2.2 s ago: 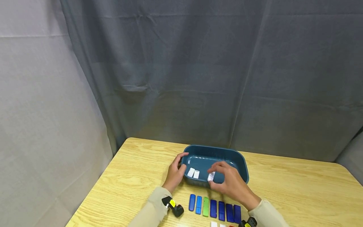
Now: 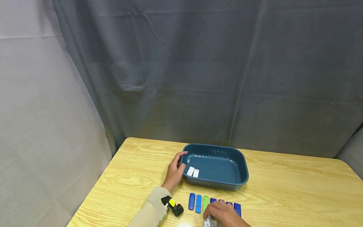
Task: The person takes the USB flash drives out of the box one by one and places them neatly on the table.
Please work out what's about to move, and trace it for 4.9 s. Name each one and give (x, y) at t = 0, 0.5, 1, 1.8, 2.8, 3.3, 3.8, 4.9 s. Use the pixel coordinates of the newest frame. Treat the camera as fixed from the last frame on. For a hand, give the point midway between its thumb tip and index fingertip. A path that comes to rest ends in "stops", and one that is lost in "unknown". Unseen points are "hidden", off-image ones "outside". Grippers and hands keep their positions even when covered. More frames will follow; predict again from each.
right hand: (208, 222) outside (207, 226) (206, 226) (206, 225) (206, 224) (205, 212) (200, 174)

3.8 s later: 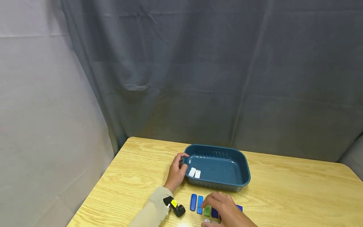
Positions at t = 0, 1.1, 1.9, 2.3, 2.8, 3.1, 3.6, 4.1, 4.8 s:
right hand: (206, 213) (202, 174) (200, 168) (199, 170) (198, 171) (198, 172) (198, 173) (199, 175) (200, 170)

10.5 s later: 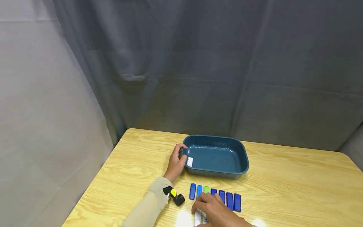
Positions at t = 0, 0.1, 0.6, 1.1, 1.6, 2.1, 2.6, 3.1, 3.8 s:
right hand: (198, 219) (199, 218) (199, 219) (199, 216) (199, 203) (197, 179) (195, 158) (194, 158) (192, 159)

